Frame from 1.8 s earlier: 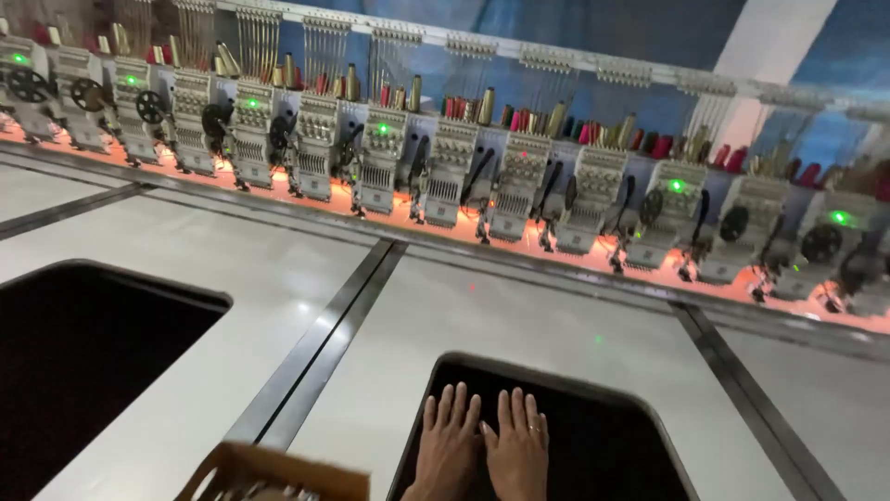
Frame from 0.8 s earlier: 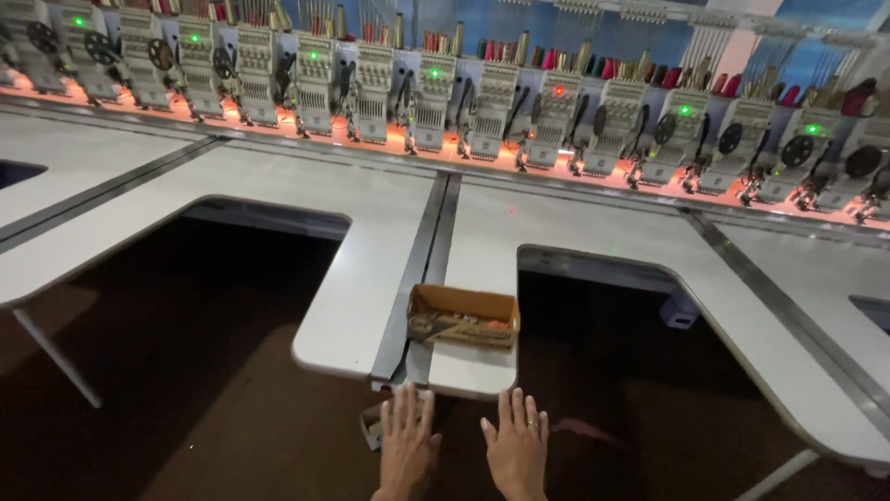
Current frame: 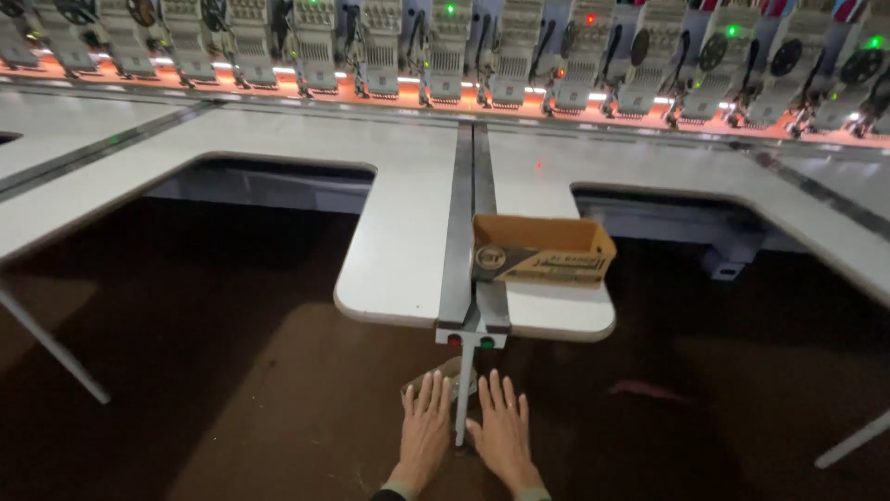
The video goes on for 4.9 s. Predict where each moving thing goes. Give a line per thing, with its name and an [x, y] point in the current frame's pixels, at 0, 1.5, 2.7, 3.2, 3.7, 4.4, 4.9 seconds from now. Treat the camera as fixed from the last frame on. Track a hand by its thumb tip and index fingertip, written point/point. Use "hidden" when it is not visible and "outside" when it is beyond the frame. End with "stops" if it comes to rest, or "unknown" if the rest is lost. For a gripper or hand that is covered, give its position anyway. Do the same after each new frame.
left hand: [442, 417]/[448, 379] [506, 317]/[501, 293] unknown
right hand: [470, 421]/[482, 378] [503, 329]/[503, 325] unknown

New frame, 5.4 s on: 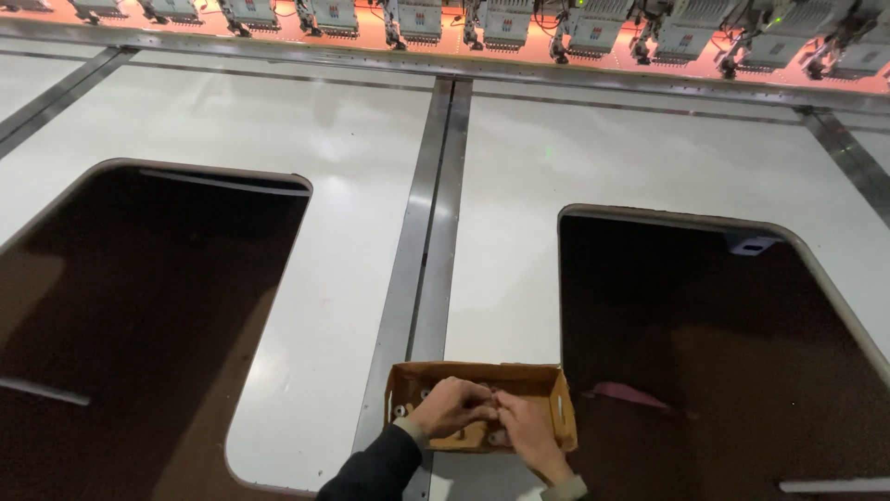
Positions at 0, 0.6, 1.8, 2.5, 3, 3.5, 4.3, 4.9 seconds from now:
orange thread bundle: hidden [519, 419] [511, 395] [573, 395] [590, 392] [583, 380] [504, 399] [523, 415]
left hand: [499, 414]/[483, 415] [488, 394]/[483, 407] [500, 404]/[482, 417] [488, 398]/[481, 410] [482, 395]/[476, 409] [480, 388]/[476, 398] [481, 395]/[491, 400] [464, 415]/[463, 399]
right hand: [500, 406]/[484, 407] [535, 401]/[516, 435] [489, 432]/[492, 388] [561, 402]/[545, 404] [579, 394]/[560, 393] [586, 376]/[568, 393] [496, 406]/[499, 416] [514, 388]/[515, 429]

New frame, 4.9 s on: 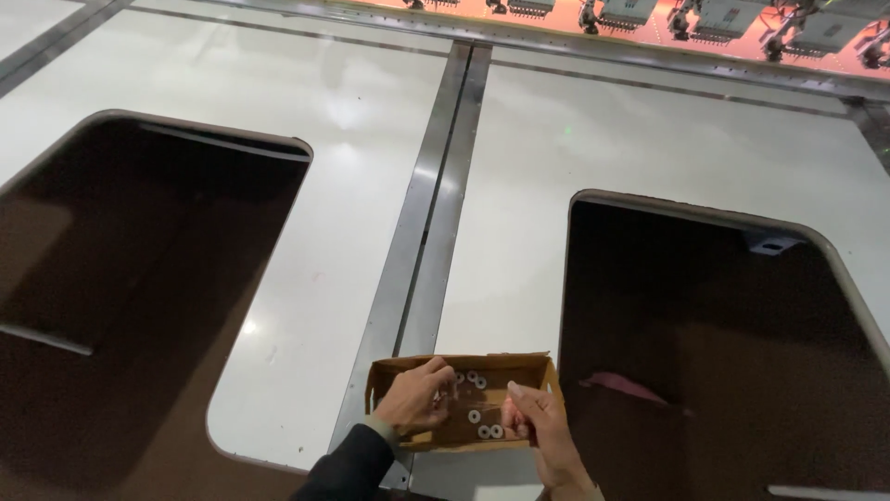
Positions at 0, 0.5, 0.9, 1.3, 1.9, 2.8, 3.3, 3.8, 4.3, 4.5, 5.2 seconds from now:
orange thread bundle: [516, 416] [541, 422] [495, 397] [545, 376] [495, 383] [550, 369] [536, 373] [497, 373] [512, 410] [520, 415] [534, 391]
small metal bobbin: [480, 388] [488, 387] [483, 389] hidden hidden [473, 385] [481, 382] [479, 382] [477, 383] [468, 382] [504, 383]
left hand: [456, 404]/[456, 388] [495, 383]/[493, 396] [494, 392]/[485, 403] [492, 391]/[478, 401] [498, 388]/[484, 398] [477, 383]/[468, 392] [490, 383]/[481, 392] [493, 394]/[492, 398] [476, 376]/[481, 378] [470, 388]/[473, 378] [508, 385]/[510, 393]
right hand: [510, 383]/[508, 425] [550, 401]/[554, 428] [491, 405]/[486, 395] [546, 377]/[530, 369] [498, 392]/[491, 389] [549, 382]/[536, 368] [534, 382]/[530, 361] [501, 380]/[482, 378] [503, 400]/[504, 421] [513, 395]/[511, 419] [524, 392]/[539, 402]

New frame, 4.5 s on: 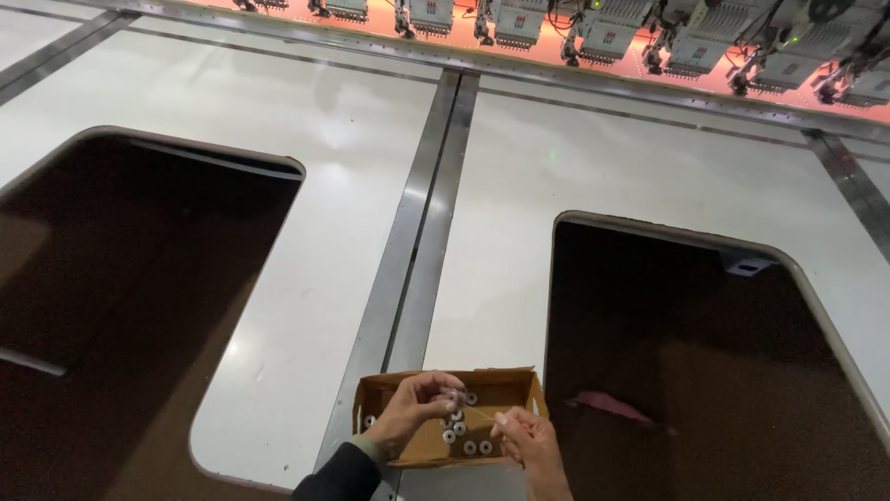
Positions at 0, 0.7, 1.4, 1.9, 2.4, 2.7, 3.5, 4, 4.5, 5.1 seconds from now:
orange thread bundle: [506, 430] [519, 405] [569, 399] [549, 397] [533, 401] [477, 436] [496, 429] [488, 423] [480, 418] [489, 415]
small metal bobbin: [455, 397] [490, 397] [453, 394] [452, 394] [464, 402] [456, 409] [444, 403] [481, 406] [469, 402] [456, 399]
left hand: [457, 403]/[459, 393] [494, 400]/[496, 408] [462, 389]/[457, 401] [463, 392]/[458, 403] [469, 397]/[464, 410] [476, 411]/[466, 411] [438, 412]/[442, 404] [486, 402]/[483, 415] [478, 406]/[467, 418] [462, 398]/[454, 407]
right hand: [498, 410]/[497, 435] [509, 406]/[524, 416] [582, 392]/[559, 405] [558, 393]/[535, 404] [544, 393]/[524, 384] [479, 419]/[463, 426] [496, 407]/[491, 429] [503, 412]/[508, 424] [477, 427]/[473, 422] [489, 416]/[482, 419]

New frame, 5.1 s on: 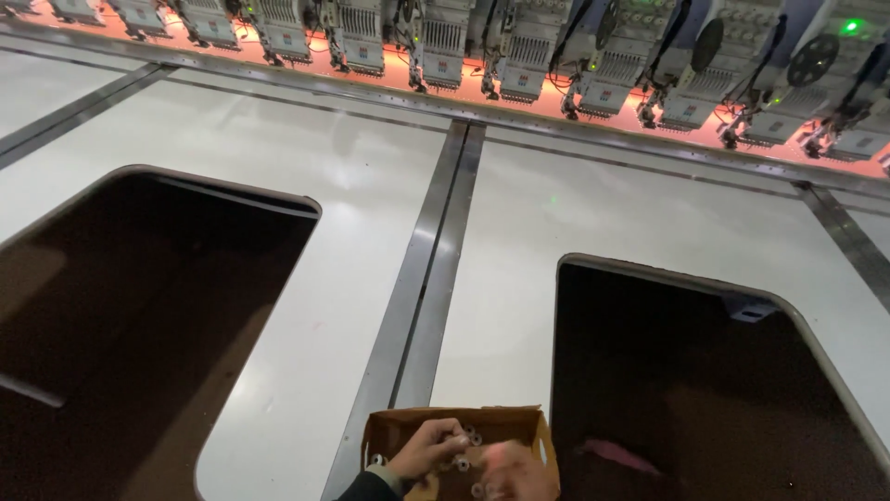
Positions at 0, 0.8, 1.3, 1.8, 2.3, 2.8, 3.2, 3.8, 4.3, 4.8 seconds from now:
orange thread bundle: [495, 456] [489, 436] [496, 432] [508, 425] [630, 440] [600, 428] [546, 434] [509, 466] [527, 473] [537, 471]
small metal bobbin: [463, 438] [462, 446] [473, 454] [475, 445] [478, 437] [479, 443] [480, 440] [474, 442] [462, 438] hidden
left hand: [469, 437]/[460, 447] [475, 452]/[473, 454] [470, 457]/[480, 447] [489, 469]/[501, 451] [482, 424]/[477, 443] [483, 438]/[475, 450] [484, 435]/[479, 450] [477, 435]/[482, 445] [462, 417]/[466, 436] [445, 451]/[448, 442]
right hand: [496, 458]/[488, 461] [480, 464]/[487, 427] [486, 471]/[478, 464] [523, 428]/[506, 430] [692, 438]/[632, 448] [606, 425]/[582, 429] [550, 430]/[529, 445] [504, 445]/[509, 478] [508, 459]/[519, 486] [525, 448]/[528, 478]

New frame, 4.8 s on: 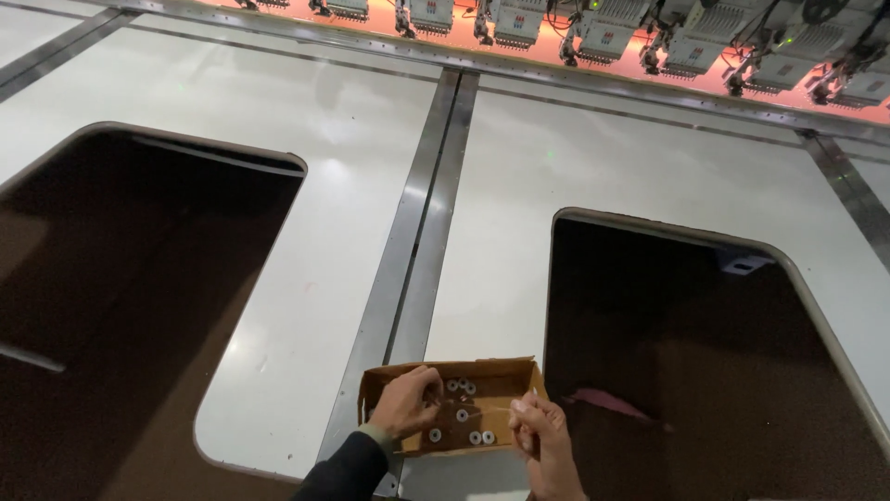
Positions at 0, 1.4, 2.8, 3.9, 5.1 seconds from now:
orange thread bundle: [526, 422] [510, 383] [575, 392] [510, 379] [492, 405]
left hand: [437, 405]/[439, 397] [479, 396]/[469, 407] [465, 392]/[456, 402] [475, 398]/[465, 408] [466, 396]/[472, 395]
right hand: [514, 400]/[517, 428] [516, 396]/[506, 374] [578, 390]/[560, 400] [514, 395]/[499, 383] [484, 416]/[488, 394]

